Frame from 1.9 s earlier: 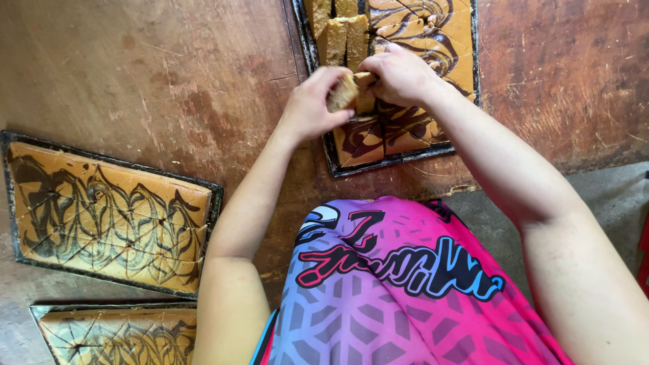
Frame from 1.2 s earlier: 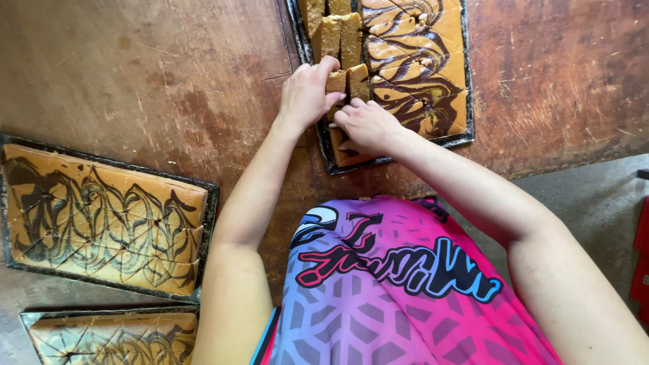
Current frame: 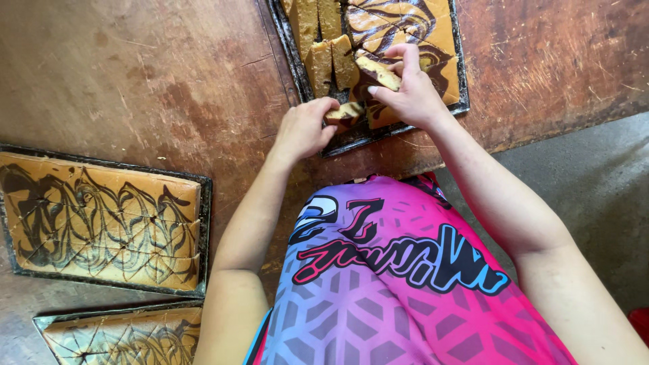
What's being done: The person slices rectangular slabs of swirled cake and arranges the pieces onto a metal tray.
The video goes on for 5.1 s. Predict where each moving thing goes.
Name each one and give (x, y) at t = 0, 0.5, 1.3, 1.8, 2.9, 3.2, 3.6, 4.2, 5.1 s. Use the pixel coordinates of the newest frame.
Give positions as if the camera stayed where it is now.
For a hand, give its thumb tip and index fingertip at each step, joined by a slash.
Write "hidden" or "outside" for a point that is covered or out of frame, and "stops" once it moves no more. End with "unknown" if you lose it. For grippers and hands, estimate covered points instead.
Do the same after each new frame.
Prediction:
swirled cake wedge: (378, 73) (353, 106) (336, 45) stops
swirled cake wedge: (345, 113) (333, 123) (317, 103) stops
left hand: (335, 127)/(336, 106) (338, 126)/(335, 93) (317, 124)/(303, 83) (315, 5)/outside outside outside outside outside outside
right hand: (375, 90)/(391, 51) (348, 116)/(354, 91) (365, 93)/(364, 55) outside outside outside outside outside outside

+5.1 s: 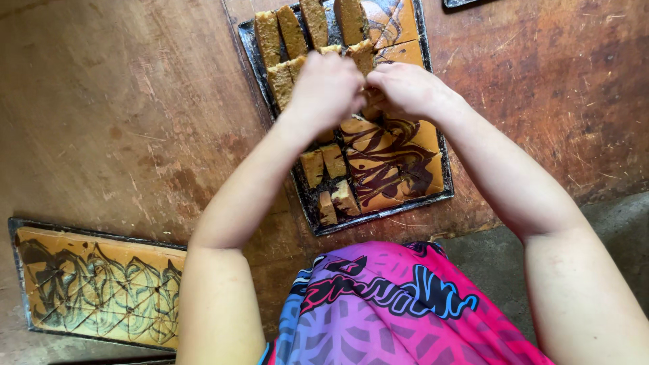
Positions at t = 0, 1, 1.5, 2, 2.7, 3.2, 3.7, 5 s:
swirled cake wedge: hidden (355, 142) (375, 123) stops
swirled cake wedge: hidden hidden hidden (380, 149) (366, 135) (354, 130) stops
swirled cake wedge: hidden hidden hidden hidden (375, 165) (365, 158) (357, 166) (372, 165)
swirled cake wedge: hidden hidden hidden hidden hidden hidden (369, 181) (354, 168)
left hand: (358, 106)/(346, 92) (351, 106)/(340, 87) (354, 100)/(342, 63) (370, 171)/(371, 147) (365, 139)/(357, 121) (350, 123)/(339, 86) (316, 145)/(296, 114) (358, 172)/(356, 157)
right hand: (379, 105)/(376, 91) (351, 158)/(360, 135) (383, 151)/(375, 134) (386, 128)/(382, 109) (427, 113)/(421, 99) (374, 152)/(372, 143) (358, 177)/(355, 151) (378, 170)/(369, 151)

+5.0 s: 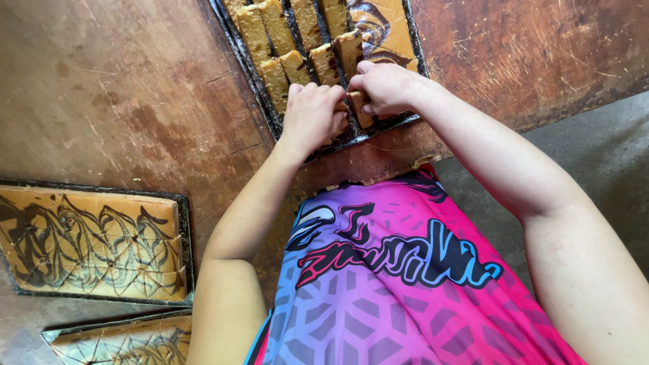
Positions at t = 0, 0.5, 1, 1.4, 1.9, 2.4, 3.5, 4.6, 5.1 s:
swirled cake wedge: (360, 107) (372, 99) stops
swirled cake wedge: hidden hidden hidden hidden hidden hidden outside (392, 0) (446, 3)
swirled cake wedge: hidden hidden hidden hidden hidden hidden (375, 29) (375, 29) (400, 23)
left hand: (345, 117)/(340, 100) (357, 43)/(353, 12) outside outside outside outside outside outside (408, 18)/outside
right hand: (367, 112)/(355, 91) (391, 11)/outside outside outside outside outside outside outside (454, 11)/(460, 6)

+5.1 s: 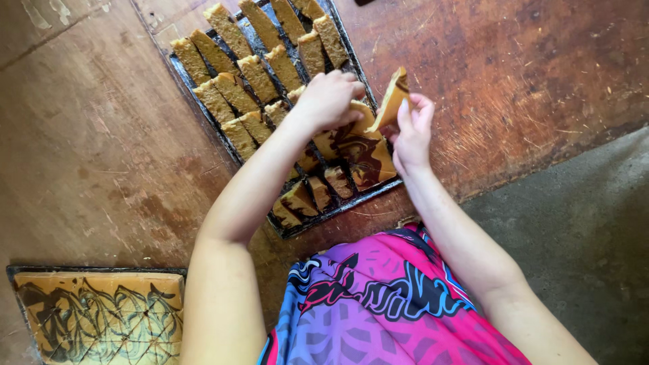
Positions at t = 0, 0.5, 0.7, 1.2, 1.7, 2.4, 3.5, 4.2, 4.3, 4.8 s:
swirled cake wedge: (390, 101) (376, 116) (376, 114) (355, 115) (324, 93) (329, 88) stops
swirled cake wedge: (357, 114) (351, 93) (342, 90) (350, 79) stops
swirled cake wedge: hidden hidden hidden hidden (353, 119) (391, 144) (386, 136) (347, 130) (347, 128) (347, 124)
swirled cake wedge: hidden hidden hidden hidden hidden (373, 142) hidden (367, 119) stops
swirled cake wedge: hidden hidden hidden hidden hidden hidden hidden (382, 158) (382, 158) (387, 139)
swirled cake wedge: hidden hidden hidden hidden hidden hidden hidden (368, 169) (368, 169) (386, 167)
left hand: (362, 112)/(356, 93) (354, 119)/(357, 82) (355, 82)/(343, 63) (362, 126)/(365, 89) (327, 104)/(321, 75) (371, 154)/(362, 134) (387, 147)/(399, 102) (349, 135)/(339, 116) (350, 134)/(341, 112) (390, 187)/(385, 181)
right hand: (400, 105)/(406, 98) (389, 115)/(397, 108) (391, 111)/(401, 99) (376, 99)/(360, 95) (355, 125)/(365, 115) (404, 148)/(416, 139) (416, 142)/(410, 110) (376, 135)/(388, 120) (381, 141)/(393, 137) (397, 136)/(409, 126)

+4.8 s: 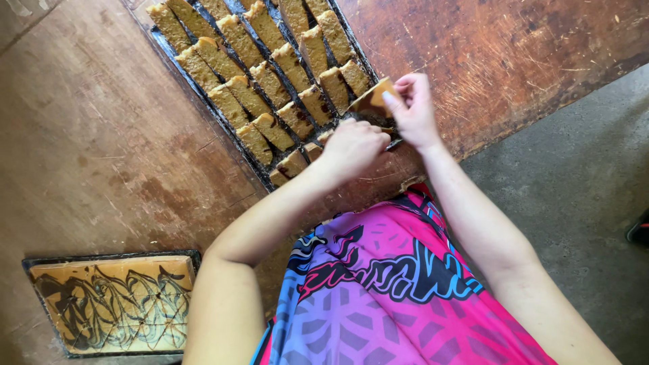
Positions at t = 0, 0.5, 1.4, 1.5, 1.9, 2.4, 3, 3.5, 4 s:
dark metal baking tray: (278, 81) (278, 81) (278, 81) (278, 81) (278, 81) (273, 91) (263, 99) (224, 41) outside
swirled cake wedge: (375, 100) (409, 92) (372, 124) (374, 118) (376, 120) (374, 129) stops
swirled cake wedge: (377, 132) (371, 110) (350, 135) (351, 134) (358, 130) (354, 136) stops
left hand: (381, 152)/(375, 147) (387, 117)/(373, 91) (350, 136)/(348, 114) (351, 131)/(349, 112) (361, 135)/(352, 101) (306, 219)/(307, 215) (301, 220)/(304, 221) (243, 159)/(249, 160) (165, 47)/(179, 52)
right hand: (385, 96)/(398, 83) (435, 84)/(431, 77) (371, 140)/(381, 111) (375, 133)/(376, 105) (382, 137)/(382, 104) (379, 168)/(372, 168) (376, 168)/(372, 171) (327, 104)/(323, 109) outside

